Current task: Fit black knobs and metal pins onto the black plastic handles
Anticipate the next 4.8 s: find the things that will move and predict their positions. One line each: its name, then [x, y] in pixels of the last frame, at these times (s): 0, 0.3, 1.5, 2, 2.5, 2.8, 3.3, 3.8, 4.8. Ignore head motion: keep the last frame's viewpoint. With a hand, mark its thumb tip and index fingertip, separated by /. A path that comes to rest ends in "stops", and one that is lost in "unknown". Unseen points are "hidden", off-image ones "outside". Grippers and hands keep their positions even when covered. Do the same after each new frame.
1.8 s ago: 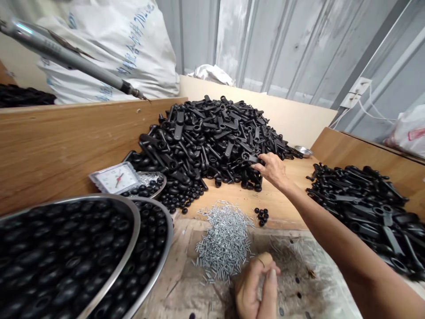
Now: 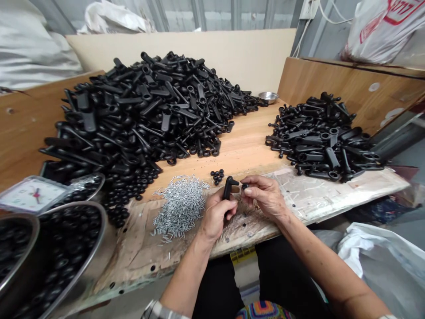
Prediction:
black plastic handle: [228, 189] [231, 190] [234, 193] [238, 194] [245, 205] [250, 213] [400, 171] [391, 171] [375, 172]
left hand: [235, 201]/[238, 195] [237, 203]/[240, 197] [233, 201]/[234, 192] [235, 201]/[237, 189] [253, 220]/[253, 217] [249, 214]/[248, 210] [255, 207]/[246, 196] [249, 202]/[242, 200] [244, 204]/[248, 197]
right hand: [245, 192]/[242, 184] [242, 193]/[243, 187] [246, 188]/[243, 192] [251, 187]/[245, 189] [237, 207]/[230, 184] [252, 219]/[246, 206] [419, 177]/[400, 173] unknown

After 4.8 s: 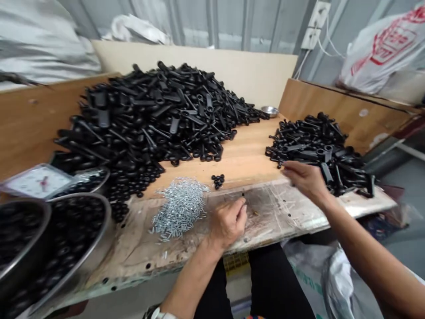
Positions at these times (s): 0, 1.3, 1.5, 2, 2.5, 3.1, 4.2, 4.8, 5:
black plastic handle: hidden hidden hidden [218, 158] [221, 160] hidden [241, 269] [261, 308] [264, 306]
small black round knob: hidden hidden hidden hidden hidden hidden hidden [300, 304] [288, 309]
left hand: [243, 208]/[248, 202] [208, 196]/[217, 197] [208, 196]/[217, 198] [215, 196]/[222, 195] [219, 196]/[223, 195] [202, 192]/[203, 188] [253, 263]/[244, 244] outside/[271, 297] [271, 316]/[273, 297]
right hand: [286, 172]/[283, 167] [222, 139]/[224, 139] [214, 136]/[217, 139] [212, 151]/[211, 148] [218, 158]/[216, 157] [227, 155]/[224, 154] [269, 314]/[262, 307] [307, 306]/[293, 298] [292, 313]/[281, 298]

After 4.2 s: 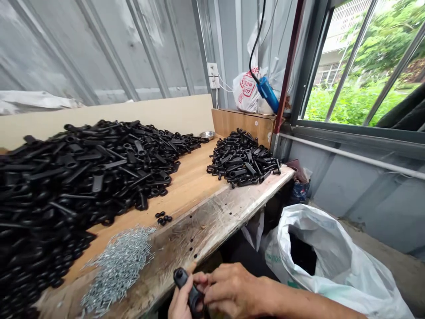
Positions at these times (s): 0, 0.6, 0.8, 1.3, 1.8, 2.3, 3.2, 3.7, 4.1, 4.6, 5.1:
black plastic handle: [189, 289] [212, 310] [213, 307] [199, 304] [207, 309] [210, 308] [213, 293] [266, 166] [253, 150] hidden hidden
small black round knob: hidden [231, 281] [224, 292] [222, 291] [220, 291] [218, 297] [217, 289] hidden hidden hidden hidden
left hand: [195, 275]/[194, 264] [220, 312]/[220, 294] [218, 310]/[220, 293] [212, 296]/[212, 281] [216, 304]/[215, 291] [211, 310]/[211, 288] [216, 297]/[205, 276] [176, 270]/[141, 262] [160, 264]/[136, 264] [140, 279]/[123, 277] [142, 287]/[139, 278]
right hand: [209, 308]/[208, 308] [233, 279]/[226, 280] [227, 292]/[220, 287] [222, 302]/[212, 301] [228, 293]/[222, 290] [222, 294]/[216, 294] [221, 287]/[215, 288] [263, 165]/[263, 163] [251, 152]/[250, 148] [184, 184]/[180, 178] [169, 191]/[170, 189]

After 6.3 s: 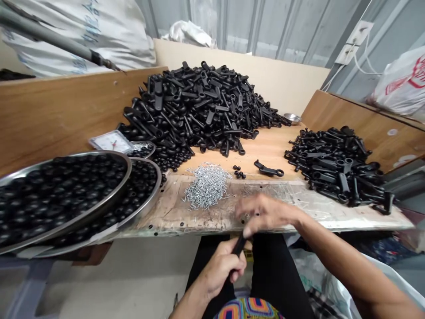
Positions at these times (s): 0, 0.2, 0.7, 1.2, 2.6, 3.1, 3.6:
black plastic handle: [238, 246] [222, 236] [221, 235] [252, 246] [282, 271] [282, 253] [285, 239]
small black round knob: [244, 176] [244, 176] [247, 184] [272, 245] [294, 271] [292, 252] [302, 241]
left hand: [242, 267]/[249, 257] [228, 244]/[234, 245] [230, 240]/[234, 239] [259, 256]/[259, 257] [284, 281]/[284, 265] [280, 263]/[278, 240] [282, 249]/[283, 229]
right hand: [245, 227]/[240, 219] [245, 180]/[246, 179] [247, 188]/[246, 187] [271, 255]/[271, 249] [302, 276]/[294, 270] [301, 257]/[288, 249] [313, 246]/[298, 236]

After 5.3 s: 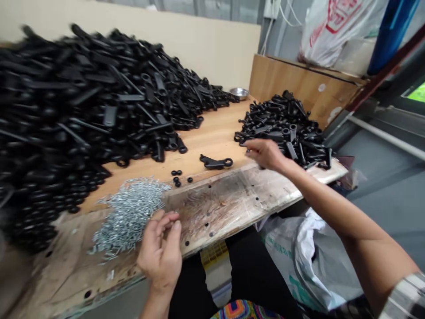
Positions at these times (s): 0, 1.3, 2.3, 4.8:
black plastic handle: [212, 166] [181, 229] [200, 282] [329, 150]
small black round knob: [190, 180] [186, 180] [214, 300] hidden
left hand: [178, 223]/[162, 211] [167, 232]/[170, 219] [203, 286]/[210, 268] unknown
right hand: [248, 153]/[245, 146] [189, 183]/[189, 182] [221, 296]/[210, 290] [334, 147]/[331, 151]

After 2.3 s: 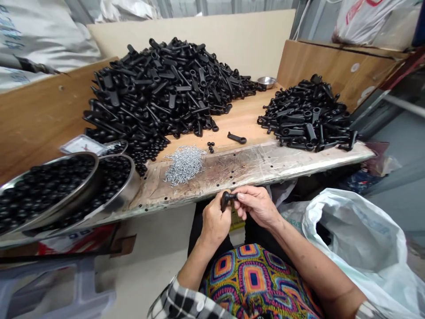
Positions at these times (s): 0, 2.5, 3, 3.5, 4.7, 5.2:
black plastic handle: [225, 200] [353, 132] hidden hidden [349, 139] [349, 139]
black plastic handle: [236, 138] [236, 138] [236, 138] [236, 138] [211, 191] [214, 185]
right hand: [239, 196]/[232, 196] [358, 128]/[354, 132] unknown

